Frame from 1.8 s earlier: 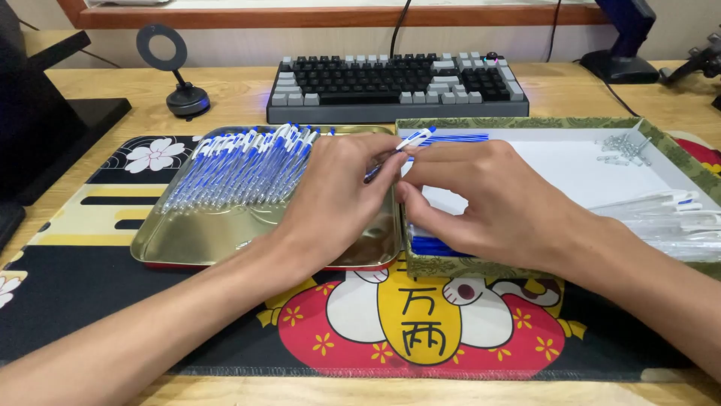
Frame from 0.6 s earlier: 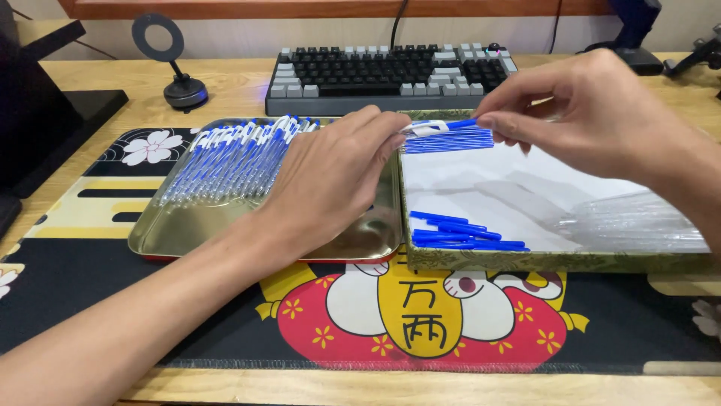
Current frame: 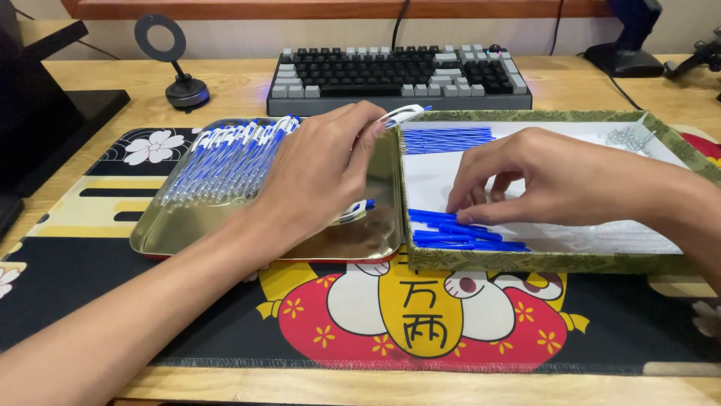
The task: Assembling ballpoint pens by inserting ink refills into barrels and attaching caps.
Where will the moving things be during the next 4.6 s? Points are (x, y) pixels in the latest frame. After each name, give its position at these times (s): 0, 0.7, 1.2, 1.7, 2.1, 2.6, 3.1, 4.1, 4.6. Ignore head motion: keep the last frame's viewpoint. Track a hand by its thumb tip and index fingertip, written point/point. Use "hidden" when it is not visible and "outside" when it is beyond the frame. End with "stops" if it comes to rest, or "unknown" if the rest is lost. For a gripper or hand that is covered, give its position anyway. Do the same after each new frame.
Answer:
clear pen barrel with white clip: (372, 125) (407, 155) (367, 125) (365, 122) (366, 127) (381, 141) (377, 140) (386, 162) (631, 200)
thin blue ink refill: (426, 108) (459, 111) (478, 113) (445, 143) (442, 146) hidden hidden hidden hidden
left hand: (379, 127)/(383, 134) (387, 159)/(424, 149) (380, 130)/(387, 121) (379, 127)/(386, 121) (381, 133)/(388, 126) (378, 144)/(397, 136) (377, 153)/(399, 139) (414, 177)/(434, 98) (408, 160)/(422, 95)
right hand: (462, 220)/(449, 225) (457, 187)/(446, 182) (525, 125)/(517, 124) (485, 147)/(491, 142) (474, 150)/(490, 147) (432, 166)/(409, 138) (460, 170)/(448, 170) (434, 184)/(420, 168) (707, 217)/(679, 201)

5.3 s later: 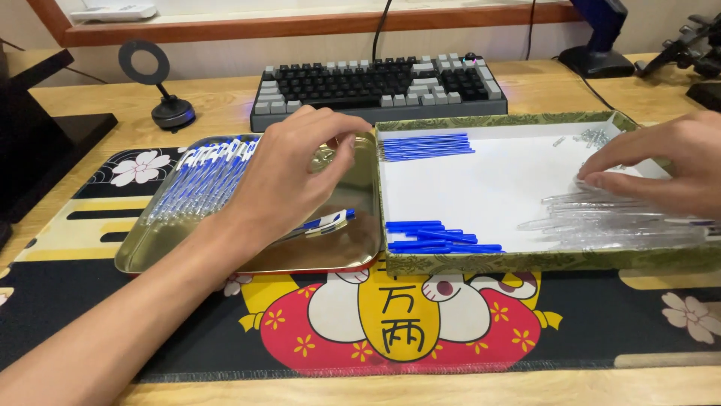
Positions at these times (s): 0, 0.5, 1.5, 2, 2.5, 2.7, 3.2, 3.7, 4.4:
clear pen barrel with white clip: hidden hidden (356, 168) (364, 173) (374, 183) (362, 165) (367, 169) (335, 169) (320, 160)
blue pen plunger cap: hidden hidden (390, 107) (402, 116) (402, 139) (408, 147) (423, 167) (462, 162) (420, 207)
thin blue ink refill: hidden hidden hidden hidden hidden hidden hidden (386, 163) (345, 155)
left hand: (351, 143)/(370, 135) (302, 128)/(295, 133) (371, 147)/(376, 165) (383, 156)/(386, 173) (386, 175)/(376, 193) (378, 163)/(383, 169) (363, 167)/(367, 177) (338, 154)/(333, 183) (366, 149)/(286, 181)
right hand: (593, 180)/(582, 178) (578, 148)/(580, 150) (400, 191)/(406, 207) (409, 191)/(424, 210) (413, 207)/(443, 228) (411, 152)/(412, 174) (428, 176)/(419, 172) (483, 173)/(480, 176) (441, 213)/(434, 220)

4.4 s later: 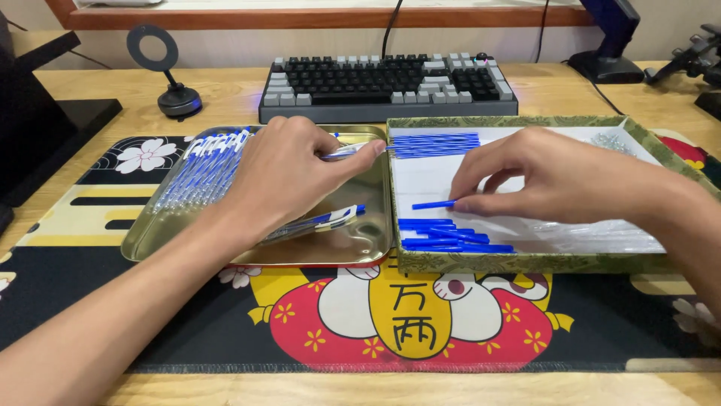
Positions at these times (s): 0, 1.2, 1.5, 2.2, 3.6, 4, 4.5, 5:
clear pen barrel with white clip: (336, 153) (340, 149) (339, 144) (337, 152) (342, 155) (368, 163) (376, 165) (375, 164)
blue pen plunger cap: (434, 205) (430, 223) stops
thin blue ink refill: (360, 150) (395, 147) (438, 146) (427, 149) hidden hidden hidden hidden
left hand: (382, 145)/(301, 173) (384, 156)/(309, 177) (378, 147)/(314, 180) (379, 154)/(307, 181) (382, 161)/(316, 186) (385, 177)/(365, 166) (366, 148)/(348, 168) (372, 163)/(355, 167)
right hand: (457, 212)/(448, 219) (431, 150)/(428, 148) (480, 140)/(478, 137) (444, 152)/(469, 151) (421, 160)/(425, 163) (402, 180)/(406, 187) (408, 197)/(404, 209) (420, 193)/(408, 207)

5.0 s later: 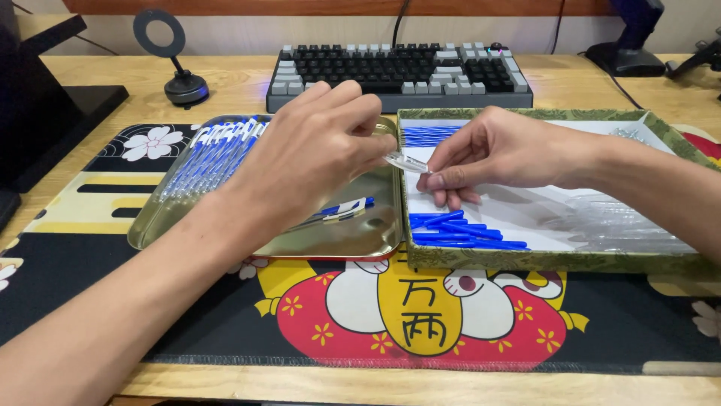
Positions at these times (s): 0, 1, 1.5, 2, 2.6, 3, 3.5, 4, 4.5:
clear pen barrel with white clip: (385, 156) (385, 151) (387, 152) (400, 172) (611, 170) (637, 197) (634, 195) (634, 195) hidden
clear pen barrel with white clip: (319, 215) (319, 215) (319, 215) (319, 215) (319, 215) (319, 215) (319, 215) (309, 222) (358, 138)
blue pen plunger cap: (370, 202) (370, 202) (370, 202) (370, 202) (370, 202) (370, 202) (370, 202) (372, 211) (407, 114)
left hand: (383, 153)/(365, 157) (397, 167)/(384, 158) (399, 168)/(383, 159) (411, 186)/(397, 190) (359, 137)/(351, 129) (358, 143)/(354, 134) (356, 140)/(347, 163) (372, 232)/(359, 215) (401, 129)/(419, 132)
right hand: (432, 186)/(419, 200) (607, 144)/(599, 135) (621, 154)/(615, 148) (429, 199)/(414, 169) (645, 176)/(607, 161) (711, 211)/(677, 201) outside/(686, 194) (607, 119)/(589, 136) (465, 123)/(458, 130)

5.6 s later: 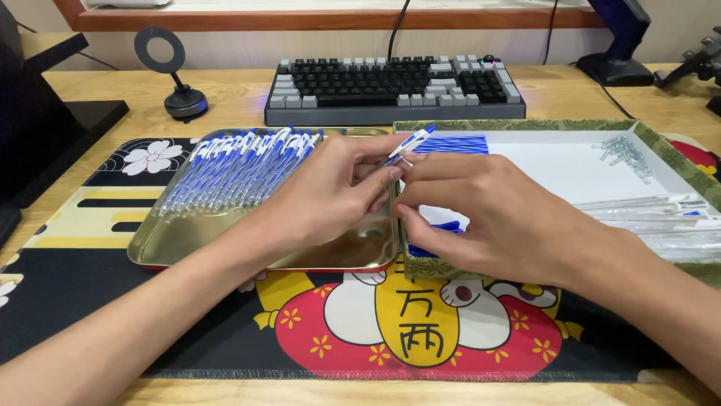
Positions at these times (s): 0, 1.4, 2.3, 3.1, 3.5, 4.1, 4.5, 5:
clear pen barrel with white clip: (385, 162) (386, 143) (377, 172) (389, 176) (372, 157) (365, 145) (368, 150) (373, 151)
blue pen plunger cap: (429, 130) (440, 134) (445, 234) (432, 218) stops
thin blue ink refill: hidden hidden (394, 176) (416, 179) (444, 150) (440, 154) (436, 155) hidden
left hand: (405, 171)/(436, 151) (379, 158)/(414, 132) (390, 183)/(413, 165) (394, 189)/(426, 171) (378, 169)/(404, 148) (378, 158)/(397, 139) (376, 162)/(396, 138) (377, 167)/(403, 144)
right hand: (403, 213)/(407, 228) (448, 141)/(438, 139) (470, 227)/(451, 234) (451, 197)/(438, 177) (490, 150)/(481, 151) (479, 155)/(490, 152) (464, 157)/(490, 158) (424, 156)/(458, 154)

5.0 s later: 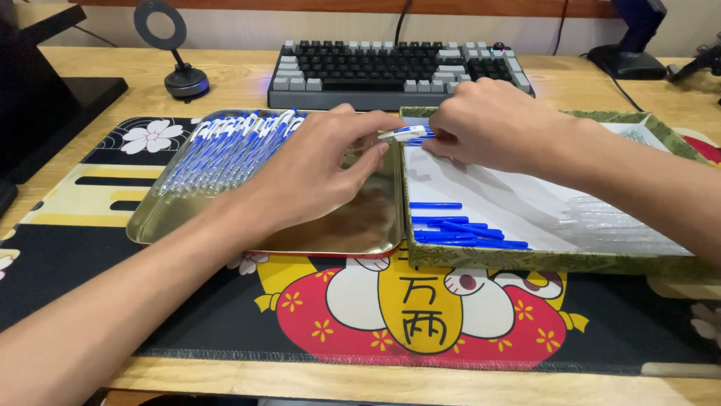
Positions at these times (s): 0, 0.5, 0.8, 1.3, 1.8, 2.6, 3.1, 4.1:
clear pen barrel with white clip: (377, 136) (379, 140) (381, 142) (374, 136) (384, 144) (393, 155) (632, 196) hidden
left hand: (382, 151)/(410, 129) (383, 153)/(412, 128) (367, 155)/(417, 139) (351, 139)/(406, 135) (375, 152)/(412, 139) (414, 171)/(433, 103) (351, 130)/(352, 132) (328, 154)/(307, 169)
right hand: (429, 143)/(463, 142) (427, 170)/(440, 159) (417, 176)/(409, 171) (461, 165)/(444, 156) (634, 132)/(636, 120) (420, 165)/(415, 156) (683, 219)/(650, 210) (516, 136)/(497, 157)

